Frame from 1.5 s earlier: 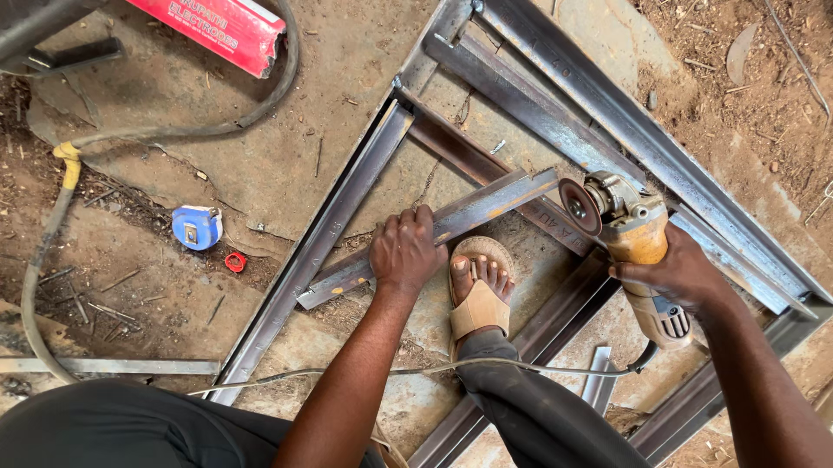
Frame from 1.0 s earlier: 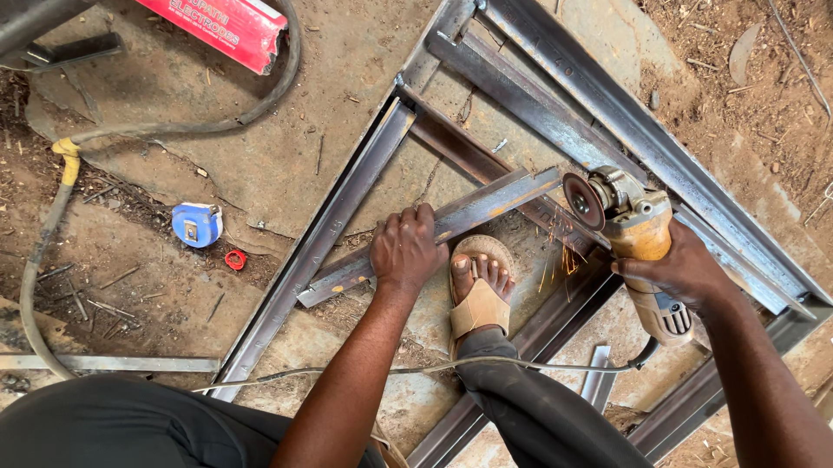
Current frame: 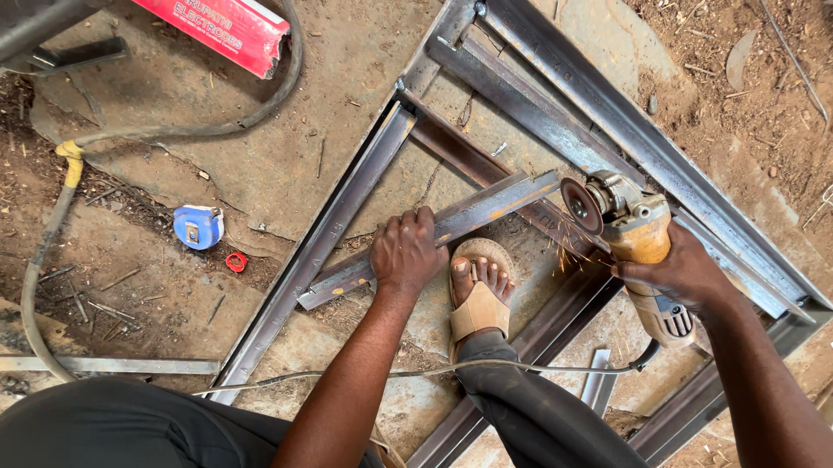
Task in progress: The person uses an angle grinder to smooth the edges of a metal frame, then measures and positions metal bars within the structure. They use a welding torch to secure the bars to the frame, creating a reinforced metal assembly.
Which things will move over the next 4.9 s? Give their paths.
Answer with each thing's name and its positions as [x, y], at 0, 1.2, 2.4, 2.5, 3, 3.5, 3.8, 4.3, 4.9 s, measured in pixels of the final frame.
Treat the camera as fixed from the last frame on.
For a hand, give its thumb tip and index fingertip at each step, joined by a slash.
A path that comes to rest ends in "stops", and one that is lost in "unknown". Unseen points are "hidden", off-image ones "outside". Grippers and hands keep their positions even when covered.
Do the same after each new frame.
yellow angle grinder: [639, 250] [637, 244] [640, 232] [639, 230] [645, 248] [645, 243] [646, 238] stops
left hand: [433, 242]/[417, 220] [436, 231]/[419, 210] [443, 236]/[424, 210] [442, 238]/[425, 211] [440, 231]/[426, 207] [444, 231]/[425, 201] [443, 232]/[427, 207] [442, 231]/[429, 214] [441, 232]/[429, 216]
right hand: [619, 276]/[636, 236] [615, 266]/[630, 231] [614, 256]/[636, 218] [612, 256]/[639, 220] [624, 274]/[637, 238] [621, 270]/[644, 236] [619, 262]/[633, 221] [618, 265]/[637, 230] [626, 262]/[643, 224]

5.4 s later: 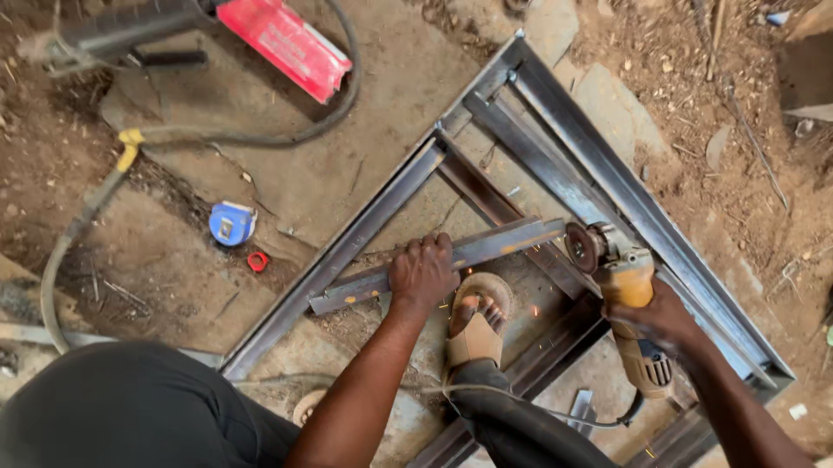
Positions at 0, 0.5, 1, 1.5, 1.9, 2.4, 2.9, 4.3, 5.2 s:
left hand: [449, 259]/[435, 244] [455, 271]/[433, 241] [451, 270]/[434, 244] [455, 273]/[435, 244] [456, 274]/[437, 247] [455, 270]/[439, 247] stops
right hand: [608, 311]/[614, 281] [617, 316]/[629, 285] [621, 314]/[638, 281] [619, 308]/[633, 267] [617, 310]/[636, 274] [621, 308]/[641, 271] [621, 315]/[634, 280] [625, 314]/[639, 288] [616, 311]/[628, 279]

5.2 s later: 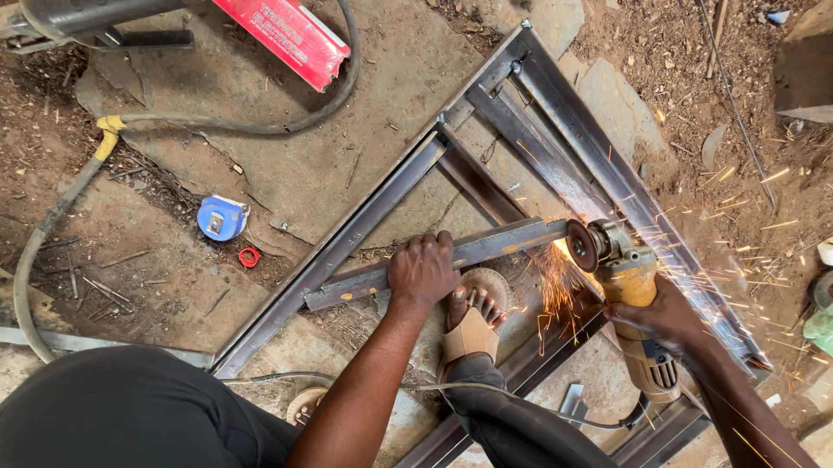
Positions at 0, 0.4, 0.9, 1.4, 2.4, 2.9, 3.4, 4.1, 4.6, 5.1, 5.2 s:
yellow angle grinder: [631, 294] [627, 288] [629, 288] [664, 307] [674, 252] [516, 203] [269, 206] outside [219, 201] [104, 230] [94, 237]
short steel angle bar: [436, 263] [434, 264] [436, 262] [437, 248] [357, 36] stops
left hand: [450, 263]/[435, 234] [449, 265]/[433, 242] [451, 262]/[433, 235] [447, 251]/[439, 231] [562, 296]/[551, 295] [477, 304]/[435, 247] [319, 290]/[261, 231] [122, 205]/outside [191, 387]/[223, 353] outside [27, 384]/outside
right hand: [608, 313]/[620, 282] [609, 307]/[620, 274] [611, 309]/[619, 278] [662, 302]/[639, 268] [672, 254]/[649, 214] [519, 203]/[507, 148] [289, 184]/[273, 176] [98, 71]/[84, 40] [269, 100]/[258, 90] [138, 127]/[151, 112] [114, 161]/[139, 124]

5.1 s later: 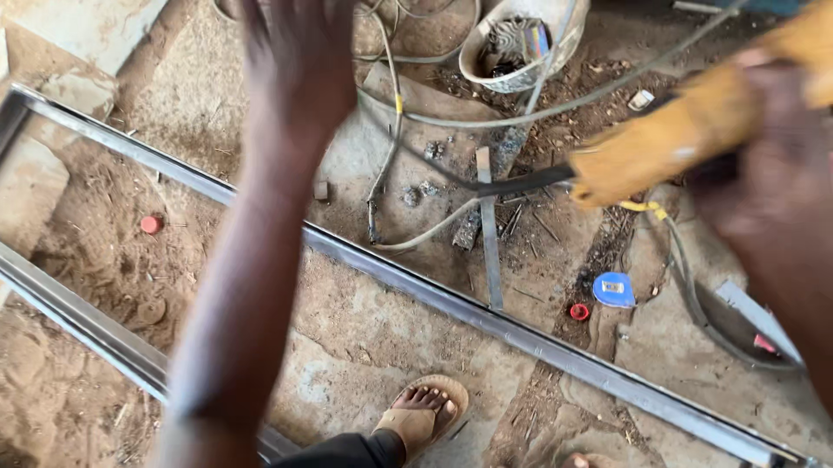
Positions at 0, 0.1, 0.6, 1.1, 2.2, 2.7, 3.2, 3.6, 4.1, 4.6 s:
yellow angle grinder: [709, 114] [688, 109] [505, 140] [228, 72] [227, 56] stops
short steel angle bar: [760, 320] [760, 320] [760, 320] [760, 320] outside outside outside outside [821, 428] [812, 425]
left hand: [311, 28]/outside [384, 150]/[391, 74] [494, 220]/[441, 169] [277, 121]/[246, 123] [345, 89]/[309, 69] [801, 361]/[800, 342] outside/[794, 377] outside/[769, 366] [806, 370]/[774, 378] [812, 379]/[780, 380]
right hand: [746, 74]/[722, 73] [686, 79]/[697, 72] [505, 183]/[512, 156] [767, 226]/[794, 197] outside [806, 378]/outside [824, 404]/outside [801, 404]/outside outside outside

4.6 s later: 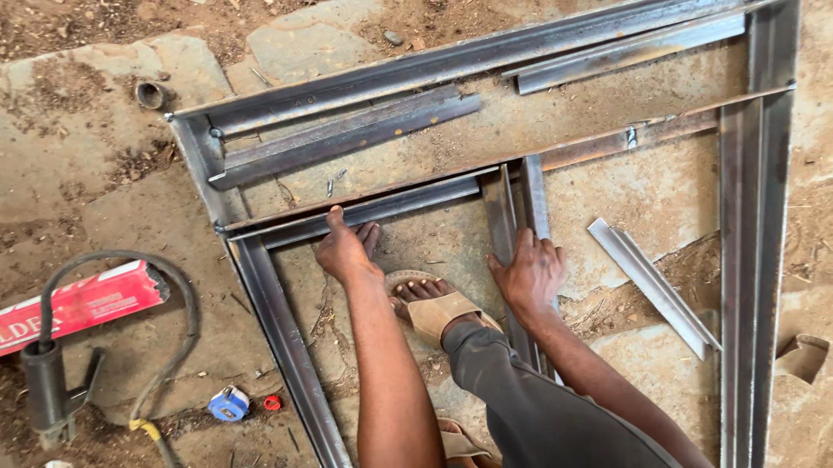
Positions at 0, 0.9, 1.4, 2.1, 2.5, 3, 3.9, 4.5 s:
blue tape measure: [229, 404] [229, 404] [207, 406] [401, 274] [287, 256] [186, 270] [167, 284] [178, 283]
left hand: [335, 209]/[351, 218] [227, 329]/[216, 339] [204, 392]/[167, 401] [418, 283]/[399, 286] [297, 245]/[293, 233] [198, 267]/[187, 260] [164, 275]/[154, 274] [174, 277]/[162, 272]
right hand: [490, 262]/[522, 241] [492, 249]/[523, 228] [490, 237]/[513, 224] [496, 236]/[494, 223] [504, 185]/[511, 181] [460, 221]/[461, 214] [253, 344]/[276, 335] [247, 344]/[268, 341]

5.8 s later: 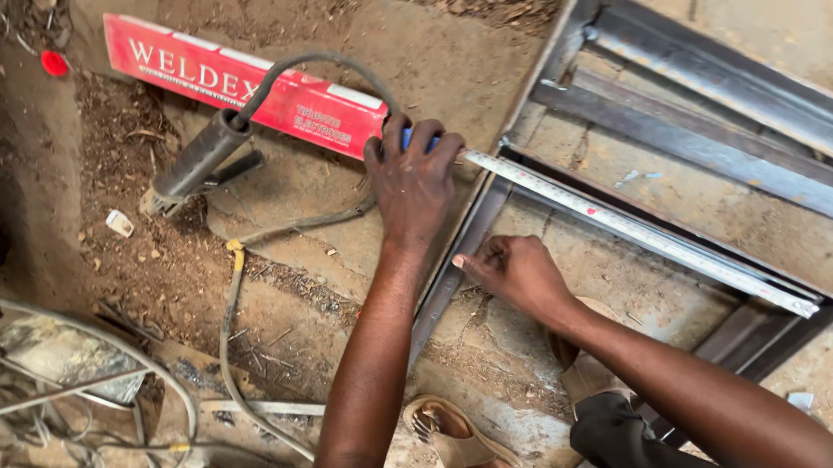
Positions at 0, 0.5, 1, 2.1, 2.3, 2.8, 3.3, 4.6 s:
short steel angle bar: [644, 237] [644, 237] [644, 237] [644, 237] [644, 237] [644, 237] [644, 237] [634, 202]
blue tape measure: [419, 140] [426, 145] [427, 151] [417, 209] [419, 238] [327, 268] [361, 249] [348, 247]
left hand: [448, 154]/[457, 144] [448, 147]/[463, 140] [455, 156]/[467, 149] [444, 211]/[441, 207] [449, 235]/[446, 231] [324, 255]/[300, 232] [388, 232]/[356, 218] [561, 186]/[563, 187]
right hand: [465, 268]/[486, 274] [690, 284]/[734, 271] [745, 377]/[801, 393] [718, 354]/[771, 360] [713, 350]/[766, 357] [717, 335]/[773, 350] [733, 316]/[821, 308] [613, 218]/[641, 194]

